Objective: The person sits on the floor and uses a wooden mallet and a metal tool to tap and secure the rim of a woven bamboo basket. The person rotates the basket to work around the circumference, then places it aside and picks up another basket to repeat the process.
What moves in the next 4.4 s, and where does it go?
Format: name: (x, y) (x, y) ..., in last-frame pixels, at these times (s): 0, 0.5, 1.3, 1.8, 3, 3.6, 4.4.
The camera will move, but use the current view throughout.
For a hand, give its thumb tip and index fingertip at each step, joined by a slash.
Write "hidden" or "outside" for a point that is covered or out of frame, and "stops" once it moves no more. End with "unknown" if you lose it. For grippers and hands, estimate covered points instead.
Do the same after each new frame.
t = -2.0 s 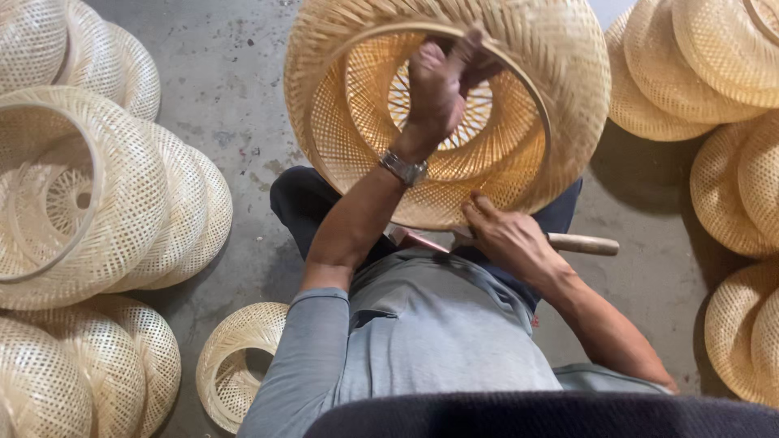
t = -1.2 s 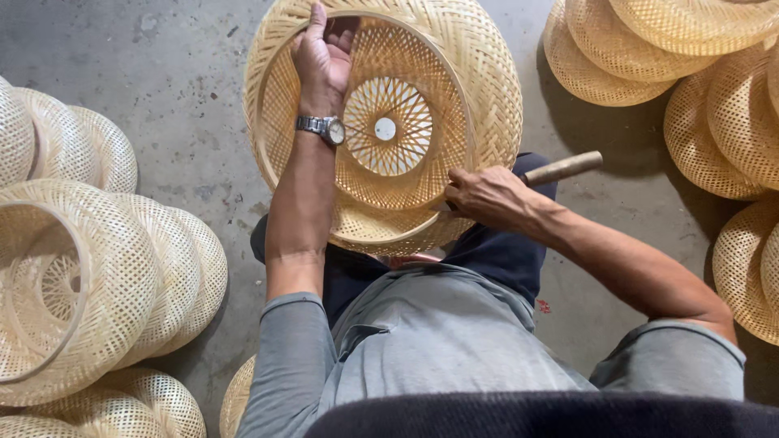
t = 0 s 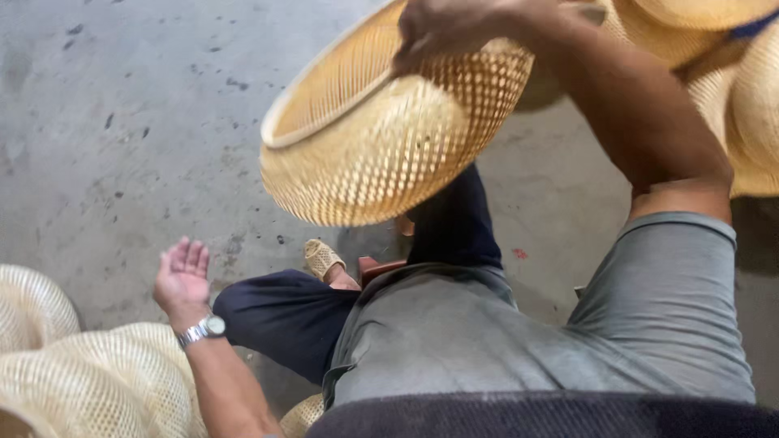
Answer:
woven bamboo basket: (399, 116) (524, 104) (569, 175) (554, 172) (550, 153) (549, 133) (549, 133)
knife with wooden handle: hidden hidden (558, 181) (539, 153) (527, 210) (499, 192) (433, 207)
left hand: (160, 250)/(177, 242) (230, 222)/(246, 220) (267, 245)/(278, 246) (284, 259)/(293, 261) (296, 260)/(300, 262) (365, 224)/(366, 206) (348, 256)/(342, 242)
right hand: (401, 69)/(419, 59) (593, 66)/(600, 79) (586, 129)/(585, 130) (550, 111)/(550, 105) (540, 169)/(547, 176) (514, 148)/(498, 137) (418, 212)/(415, 205)

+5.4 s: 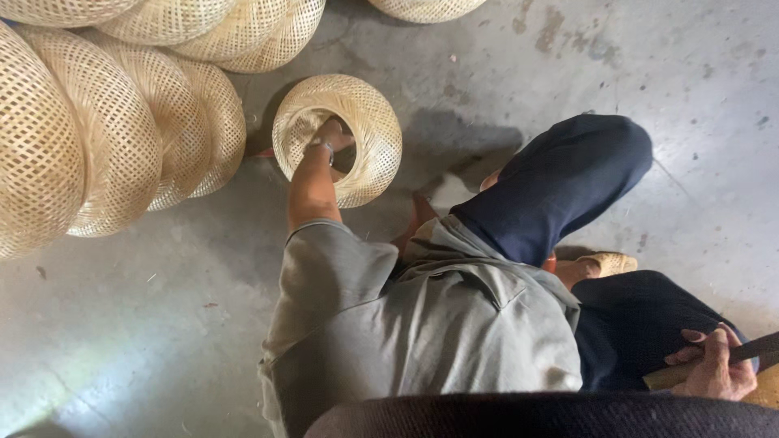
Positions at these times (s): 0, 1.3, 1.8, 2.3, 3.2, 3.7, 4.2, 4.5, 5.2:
knife with wooden handle: (724, 359) outside outside outside outside outside outside outside outside
left hand: (361, 138)/(343, 131) (398, 79)/(356, 50) outside outside outside outside outside outside outside
right hand: (717, 337)/(714, 329) outside outside outside outside outside outside outside outside

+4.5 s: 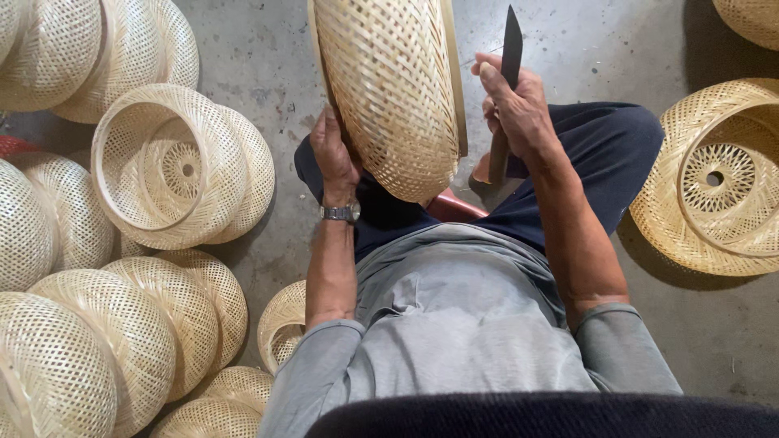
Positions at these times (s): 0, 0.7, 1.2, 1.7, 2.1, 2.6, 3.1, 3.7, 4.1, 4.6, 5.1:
woven bamboo basket: (389, 85) (432, 84) (471, 68) (477, 62) (501, 65) (560, 95) (562, 100) (549, 97) (546, 104) stops
knife with wooden handle: (505, 95) (530, 90) (549, 121) (580, 124) (618, 134) (714, 121) (666, 175) (691, 202) (711, 224) (692, 218) (678, 211)
left hand: (328, 110)/(347, 98) (412, 142)/(406, 134) (388, 31)/(424, 43) (449, 63)/(462, 100) (479, 65)/(501, 61) (552, 109)/(568, 83) (574, 83)/(596, 73) (551, 118)/(562, 84) (559, 135)/(576, 94) stops
right hand: (488, 69)/(476, 59) (514, 63)/(497, 64) (534, 93)/(528, 88) (579, 95)/(556, 108) (660, 78)/(659, 53) (732, 117)/(737, 77) (655, 149)/(692, 110) (691, 160)/(688, 132) (624, 184)/(651, 136) (593, 177)/(609, 123) (597, 173)/(594, 137)

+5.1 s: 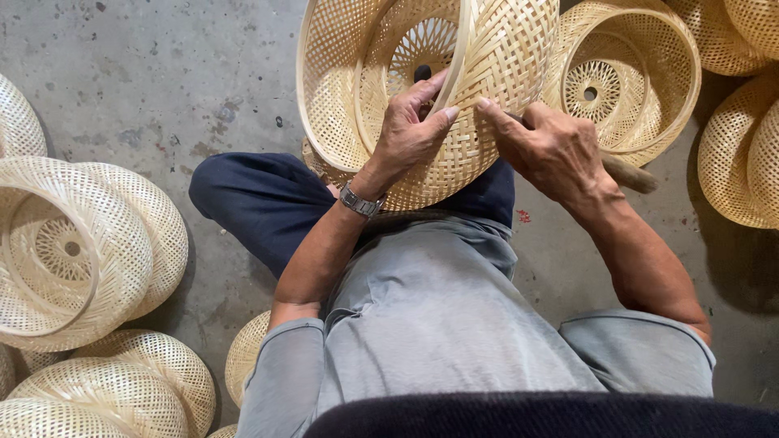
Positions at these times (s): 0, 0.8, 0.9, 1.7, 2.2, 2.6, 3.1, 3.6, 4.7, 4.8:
woven bamboo basket: (426, 85) (422, 80) (421, 78) (425, 81) (426, 82) (447, 82) (421, 70) (369, 56) (363, 65) (336, 55)
knife with wooden handle: (575, 151) (609, 123) (612, 119) (598, 112) (582, 100) (560, 145) (517, 125) (468, 83) (493, 92) (495, 101)
left hand: (455, 110)/(456, 66) (459, 116)/(453, 64) (459, 116)/(453, 65) (459, 118)/(454, 68) (426, 96)/(431, 65) (416, 82)/(429, 76) (376, 78)/(383, 73) (314, 110)/(326, 99) outside outside
right hand: (498, 135)/(482, 103) (507, 118)/(501, 54) (505, 117)/(496, 53) (506, 111)/(475, 86) (533, 81)/(532, 39) (546, 89)/(540, 65) (526, 56)/(487, 60) (448, 31)/(429, 28) (464, 46)/(452, 46) (473, 49)/(460, 45)

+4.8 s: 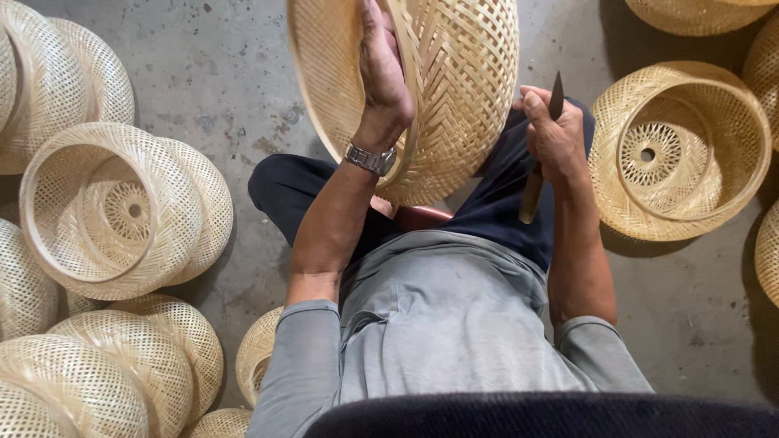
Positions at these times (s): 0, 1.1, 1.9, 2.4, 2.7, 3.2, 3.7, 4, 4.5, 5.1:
woven bamboo basket: (405, 83) (409, 84) (411, 82) (434, 84) (438, 90) (438, 85) (450, 90) (455, 91) (465, 89) (444, 94)
knife with wooden handle: (543, 148) (540, 164) (554, 164) (571, 120) (578, 124) (590, 131) (594, 60) (590, 81) (584, 115) (575, 157)
left hand: (357, 15)/outside (464, 88)/(444, 42) (435, 78)/(448, 61) (440, 66)/(456, 49) (462, 52)/(470, 28) (473, 84)/(474, 54) (473, 130)/(476, 101) (479, 140)/(488, 134) (462, 32)/(491, 69) (487, 134)/(480, 108)
right hand: (530, 98)/(519, 93) (509, 129)/(526, 90) (521, 130)/(534, 89) (522, 109)/(576, 59) (511, 107)/(553, 72) (549, 98)/(581, 68) (549, 42)/(574, 12) (551, 39)/(584, 0) (538, 88)/(593, 43) (540, 125)/(580, 83)

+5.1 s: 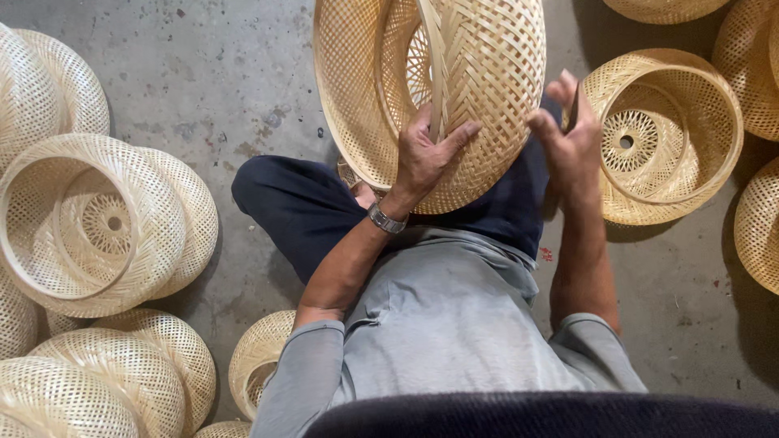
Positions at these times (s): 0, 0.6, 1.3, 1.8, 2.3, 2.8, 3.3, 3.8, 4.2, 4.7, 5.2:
woven bamboo basket: (430, 89) (440, 100) (417, 87) (405, 84) (412, 83) (414, 87) (427, 95) (426, 80) (437, 94) (440, 90) (446, 69)
knife with wooden handle: (564, 146) (576, 157) (594, 172) (596, 164) (599, 160) (630, 107) (602, 142) (548, 169) (598, 140) (584, 149) (570, 158)
left hand: (475, 127)/(467, 102) (428, 49)/(457, 42) (481, 56)/(483, 54) (487, 62)/(486, 63) (485, 61)/(484, 62) (469, 58)/(469, 59) (475, 81)/(473, 64) (476, 92)/(484, 68) (491, 125)/(498, 112) (456, 96)/(476, 89) (452, 8)/outside
right hand: (528, 116)/(564, 73) (502, 121)/(567, 44) (539, 126)/(573, 76) (512, 117)/(551, 52) (517, 115)/(515, 78) (620, 74)/(627, 59) (565, 92)/(602, 42) (498, 153)/(549, 81) (571, 104)/(595, 60) (536, 69)/(567, 0) (505, 126)/(571, 57)

